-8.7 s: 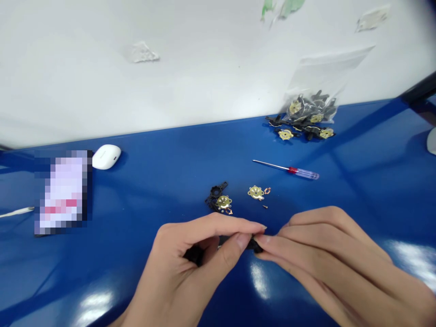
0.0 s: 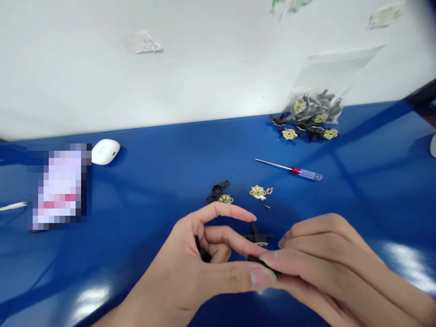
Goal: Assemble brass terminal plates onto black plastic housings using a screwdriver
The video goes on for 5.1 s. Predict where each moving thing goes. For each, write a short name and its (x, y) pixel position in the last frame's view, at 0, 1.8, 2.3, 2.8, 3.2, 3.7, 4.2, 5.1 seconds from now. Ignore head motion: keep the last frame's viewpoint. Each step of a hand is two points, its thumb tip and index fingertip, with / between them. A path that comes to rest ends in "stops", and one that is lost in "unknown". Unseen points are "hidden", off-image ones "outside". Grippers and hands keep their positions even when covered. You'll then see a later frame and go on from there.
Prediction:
black plastic housing with two mounting ears: (203, 252) (235, 234) (245, 231) (264, 249) (261, 252) (251, 250) (250, 248) (248, 255)
small black plastic insert with stem: (262, 264) (302, 232) (299, 234) (281, 253) (276, 256) (273, 255) (267, 255) (268, 262)
left hand: (282, 285)/(255, 222) (248, 228)/(250, 209) (263, 243)/(260, 218) (285, 251)/(282, 243) (289, 264)/(275, 251) (274, 265)/(262, 249) (273, 271)/(254, 254) (295, 256)/(256, 224)
right hand: (274, 293)/(256, 271) (301, 237)/(293, 226) (295, 241)/(287, 230) (309, 235)/(289, 234) (292, 255)/(272, 256) (281, 278)/(266, 261) (243, 279)/(236, 262) (247, 279)/(241, 253)

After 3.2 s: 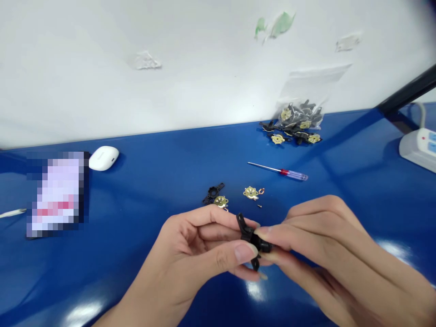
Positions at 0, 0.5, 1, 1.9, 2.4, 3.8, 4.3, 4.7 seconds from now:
black plastic housing with two mounting ears: (250, 240) (242, 238) (241, 237) (238, 240) (238, 235) (234, 226) stops
small black plastic insert with stem: (264, 245) (260, 243) (255, 242) (254, 246) (251, 241) hidden (248, 227) (249, 227)
left hand: (272, 247)/(261, 239) (261, 250)/(250, 236) (260, 255)/(243, 240) (271, 236)/(245, 217) (251, 254)/(234, 245) (250, 243)/(238, 235) stops
right hand: (278, 244)/(260, 245) (268, 262)/(253, 247) (236, 264)/(229, 248) (239, 262)/(233, 240) (253, 238)/(249, 241) unknown

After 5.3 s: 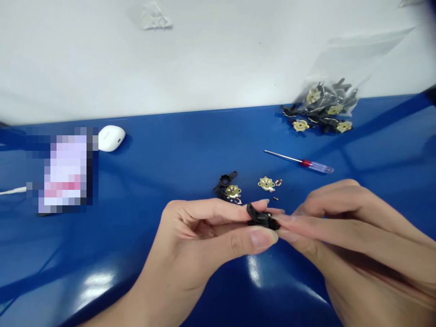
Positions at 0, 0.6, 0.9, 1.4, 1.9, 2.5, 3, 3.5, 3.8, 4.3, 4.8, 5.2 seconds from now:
black plastic housing with two mounting ears: (262, 219) (260, 217) (261, 219) (267, 220) (271, 218) (272, 217) (278, 219) (266, 213) (264, 215) (263, 216) (241, 212) (229, 200)
left hand: (284, 242)/(272, 227) (278, 240)/(269, 224) (280, 244)/(272, 226) (272, 238)/(277, 214) (273, 227)/(280, 203) (285, 224)/(292, 199) (285, 216)/(289, 189) (277, 212)/(269, 179) (276, 216)/(269, 185) (284, 221)/(270, 186) (257, 208)/(241, 173) (240, 193)/(227, 161)
right hand: (287, 239)/(278, 233) (289, 244)/(279, 234) (287, 244)/(276, 235) (276, 222)/(297, 207) (273, 217)/(283, 211) (270, 230)/(289, 226) (296, 199)/(293, 205) (272, 218)/(274, 211) (270, 219)/(276, 223) (268, 221)/(276, 228) (306, 176)/(300, 181) (265, 184)/(270, 183)

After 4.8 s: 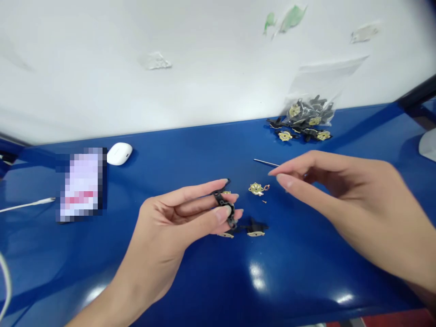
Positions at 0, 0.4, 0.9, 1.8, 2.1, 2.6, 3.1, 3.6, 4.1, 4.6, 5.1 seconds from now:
black plastic housing with two mounting ears: (226, 211) (217, 201) (220, 210) (220, 216) (225, 222) (227, 229) (227, 231) (227, 230) (228, 228) (236, 221) (237, 223)
brass terminal plate: (255, 189) (255, 187) (253, 186) (268, 178) (260, 207) (250, 228) (246, 239) (247, 230) (247, 227) (249, 224) (241, 227)
left hand: (237, 206)/(227, 181) (225, 196)/(215, 172) (229, 205)/(223, 183) (230, 212)/(225, 192) (234, 221)/(230, 196) (239, 233)/(235, 202) (239, 235)/(235, 207) (237, 230)/(232, 205) (239, 229)/(234, 204) (245, 233)/(237, 196) (249, 242)/(241, 196)
right hand: (275, 182)/(273, 185) (252, 189)/(258, 188) (248, 190)/(254, 189) (264, 181)/(261, 170) (256, 217)/(263, 207) (250, 230)/(250, 217) (243, 241)/(248, 235) (243, 229)/(246, 225) (244, 227)/(247, 225) (246, 224)/(252, 219) (240, 220)/(246, 225)

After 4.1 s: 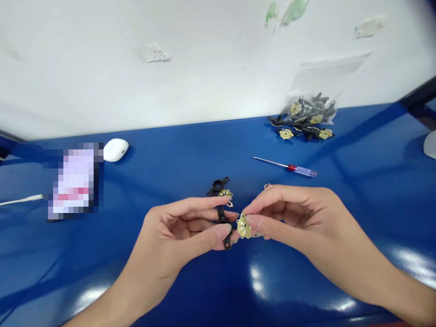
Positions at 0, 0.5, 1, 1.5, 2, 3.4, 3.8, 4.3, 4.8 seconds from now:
black plastic housing with two mounting ears: (225, 227) (233, 220) (235, 222) (236, 224) (236, 227) (239, 235) (236, 237) stops
brass terminal plate: (245, 226) (246, 223) (238, 227) (238, 228) (237, 231) (239, 238) (236, 239) (233, 240) (233, 239)
left hand: (236, 228)/(231, 201) (242, 233)/(235, 194) (247, 243)/(239, 194) (248, 236)/(241, 198) (249, 237)/(237, 207) (245, 243)/(242, 222) (245, 245)/(241, 224) (242, 240)/(238, 225) (242, 241)/(242, 226)
right hand: (241, 227)/(245, 224) (244, 223)/(251, 217) (237, 219)/(244, 224) (242, 221)/(249, 232) (242, 222)/(244, 231) (240, 231)/(244, 237) (237, 232)/(242, 226) (235, 241)/(243, 238) (232, 245)/(243, 239)

